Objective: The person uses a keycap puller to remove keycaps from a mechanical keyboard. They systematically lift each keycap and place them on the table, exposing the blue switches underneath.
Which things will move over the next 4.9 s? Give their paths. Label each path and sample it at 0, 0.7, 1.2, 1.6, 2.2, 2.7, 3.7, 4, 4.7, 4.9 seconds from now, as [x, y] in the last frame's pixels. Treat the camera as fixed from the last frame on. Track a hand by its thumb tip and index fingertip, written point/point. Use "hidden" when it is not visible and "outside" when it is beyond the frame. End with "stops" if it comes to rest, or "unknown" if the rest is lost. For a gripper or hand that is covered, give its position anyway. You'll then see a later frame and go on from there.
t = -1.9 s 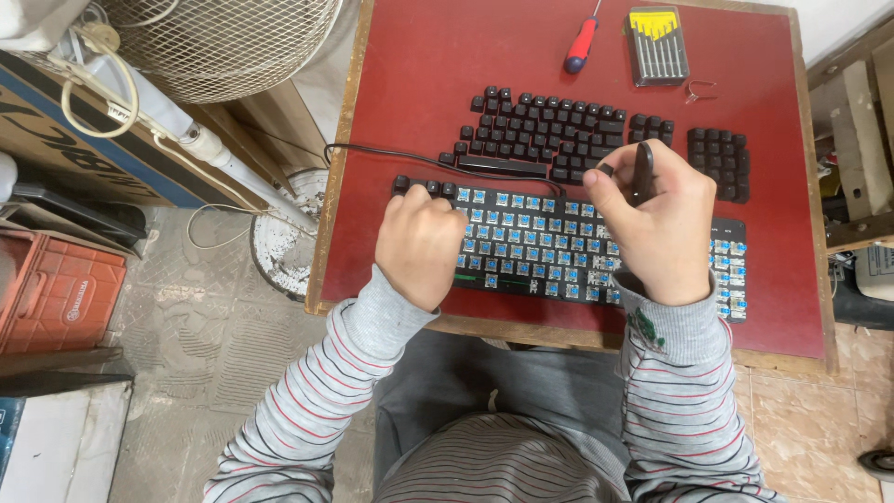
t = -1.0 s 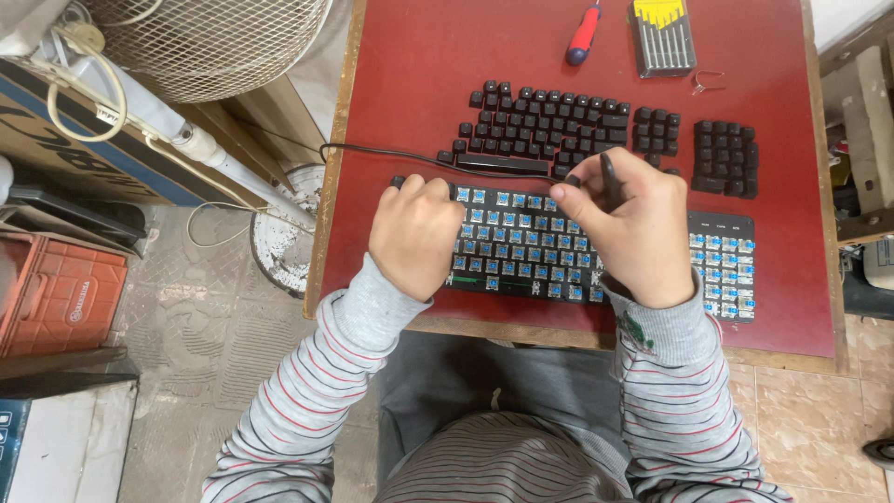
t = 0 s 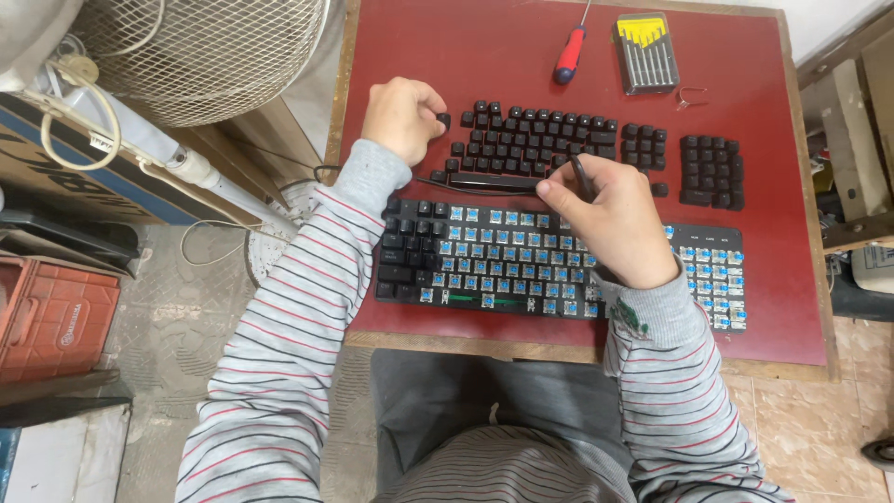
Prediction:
black-handled wire keycap puller: [581, 179] [607, 179] [606, 179] [608, 178] [608, 178] [610, 179] [512, 173] [486, 191] [461, 180] [475, 167]
black keycap: [444, 120] [446, 136] [449, 134] [455, 134] [463, 136] stops
left hand: [439, 123]/[446, 113] [440, 125]/[441, 128] [443, 125]/[444, 129] [445, 126]/[447, 131] [456, 125]/[458, 132] [456, 125]/[461, 133] [398, 220]/[416, 217] [404, 252]/[425, 255] [447, 277]/[439, 246] [457, 273]/[440, 243]
right hand: [544, 184]/[558, 200] [573, 174]/[578, 197] [573, 173]/[576, 194] [575, 172]/[579, 198] [577, 172]/[579, 198] [580, 171]/[580, 197] [495, 161]/[487, 163] [471, 178]/[467, 188] [449, 174]/[446, 181] [463, 161]/[459, 170]

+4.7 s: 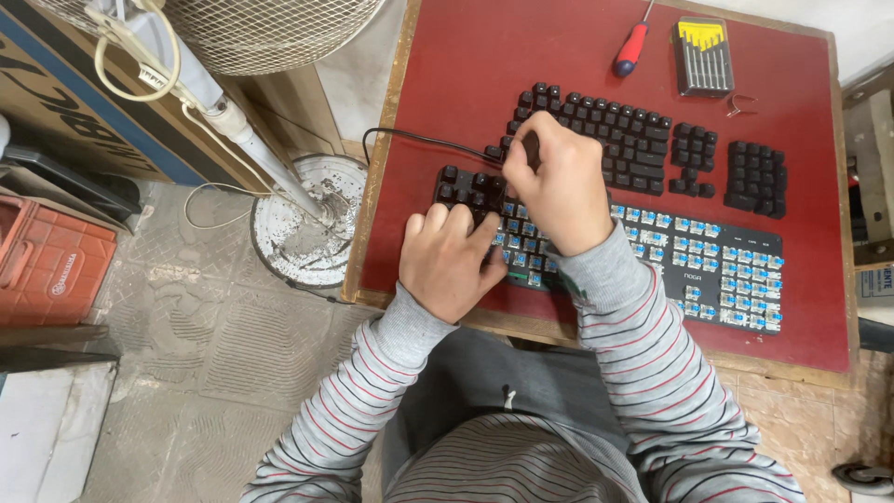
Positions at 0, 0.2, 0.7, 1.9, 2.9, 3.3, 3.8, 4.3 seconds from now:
black-handled wire keycap puller: [529, 151] [546, 138] [563, 146] [639, 139] [652, 139] [644, 140] [615, 149] [610, 162]
black keycap: [493, 201] [495, 199] [495, 197] hidden hidden hidden hidden [542, 173]
left hand: [497, 249]/[493, 217] [508, 246]/[493, 214] [498, 209]/[489, 183] [488, 205]/[495, 200] [483, 204]/[482, 206] [489, 204]/[482, 203] [551, 190]/[551, 162] [548, 188]/[548, 161]
right hand: [518, 143]/[514, 150] [534, 131]/[529, 140] [567, 122]/[557, 132] [563, 142]/[554, 143] [575, 140]/[566, 143] [568, 148]/[562, 152] [547, 161]/[552, 163] [559, 151]/[556, 169]

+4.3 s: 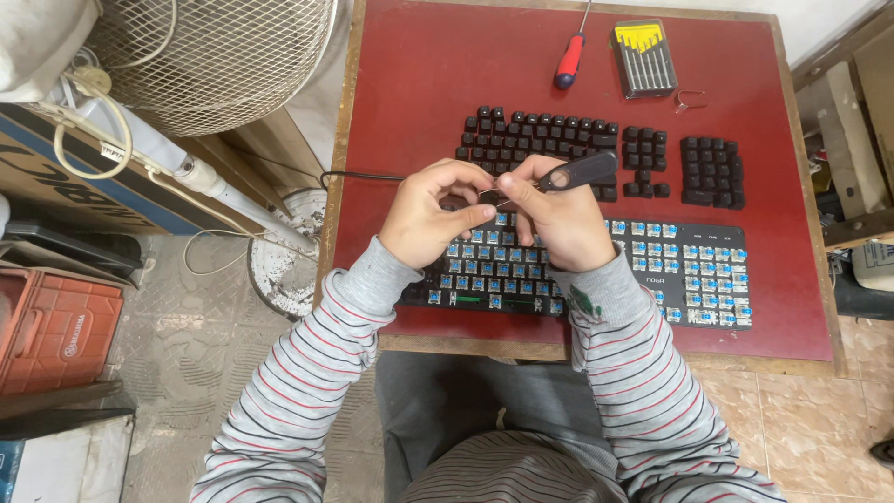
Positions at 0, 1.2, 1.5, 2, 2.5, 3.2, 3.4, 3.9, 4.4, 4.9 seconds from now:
black-handled wire keycap puller: [553, 179] [567, 178] [575, 178] [580, 180] [586, 181] [548, 192] [529, 197] [500, 191] [476, 184] [481, 170]
black keycap: [487, 198] hidden hidden [456, 122] stops
left hand: [496, 212]/[492, 186] [443, 113]/[451, 97] [454, 112]/[459, 104] [455, 109]/[460, 107] [456, 114]/[464, 110] [441, 102]/[441, 107] [422, 127]/[430, 117] [454, 269]/[449, 249] [474, 275]/[446, 234] [477, 277]/[444, 232]
right hand: [502, 175]/[504, 192] [526, 150]/[513, 175] [534, 148]/[518, 172] [539, 147]/[522, 175] [545, 147]/[531, 179] [507, 184]/[501, 196] [493, 201]/[496, 189] [486, 181]/[470, 185] [465, 178]/[459, 196] [466, 174]/[461, 194]

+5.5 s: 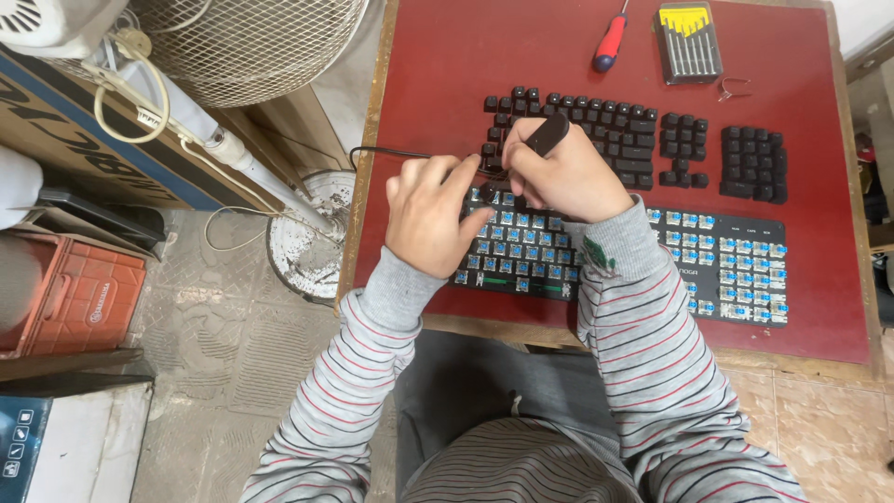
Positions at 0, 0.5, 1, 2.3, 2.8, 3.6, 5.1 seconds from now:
black-handled wire keycap puller: [534, 147] [595, 145] [634, 136] [633, 138] [576, 159] [485, 154] [569, 122]
black keycap: [486, 193] [505, 164] [483, 68] [502, 93] stops
black keycap: [461, 190] [461, 190] [461, 190] [461, 190] [461, 190] [461, 190] [486, 134]
left hand: [487, 214]/[476, 159] [521, 173]/[523, 150] [487, 74]/[489, 63] [508, 83]/[510, 86] [473, 110]/[476, 110] [481, 261]/[468, 220] [488, 146]/[499, 121]
right hand: [514, 154]/[501, 171] [592, 124]/[576, 139] [631, 122]/[626, 133] [632, 121]/[624, 133] [591, 128]/[546, 159] [472, 145]/[469, 169] [586, 99]/[553, 109]

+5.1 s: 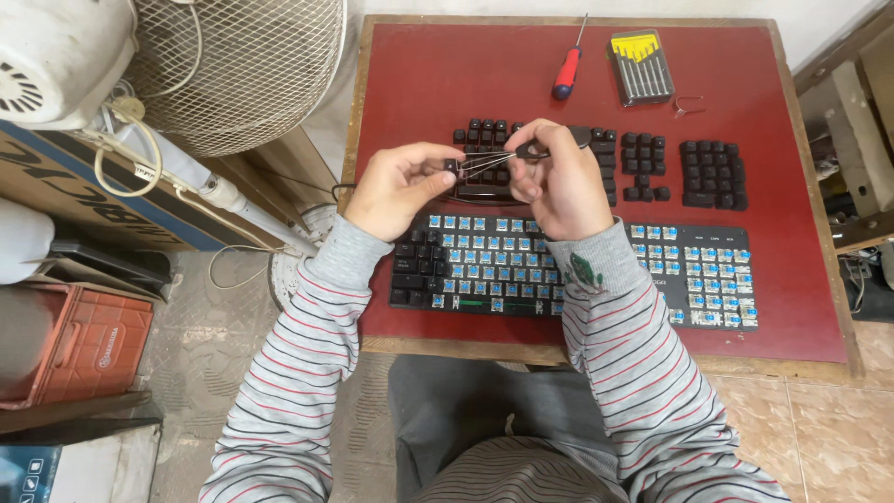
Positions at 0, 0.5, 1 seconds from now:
black-handled wire keycap puller: [524, 151] [594, 143] [589, 146]
black keycap: [451, 166] [437, 108] [460, 125]
left hand: [454, 177]/[462, 154] [436, 114]/[440, 104] [452, 115]/[459, 127]
right hand: [537, 130]/[508, 140] [609, 126]/[588, 138] [606, 128]/[580, 141]

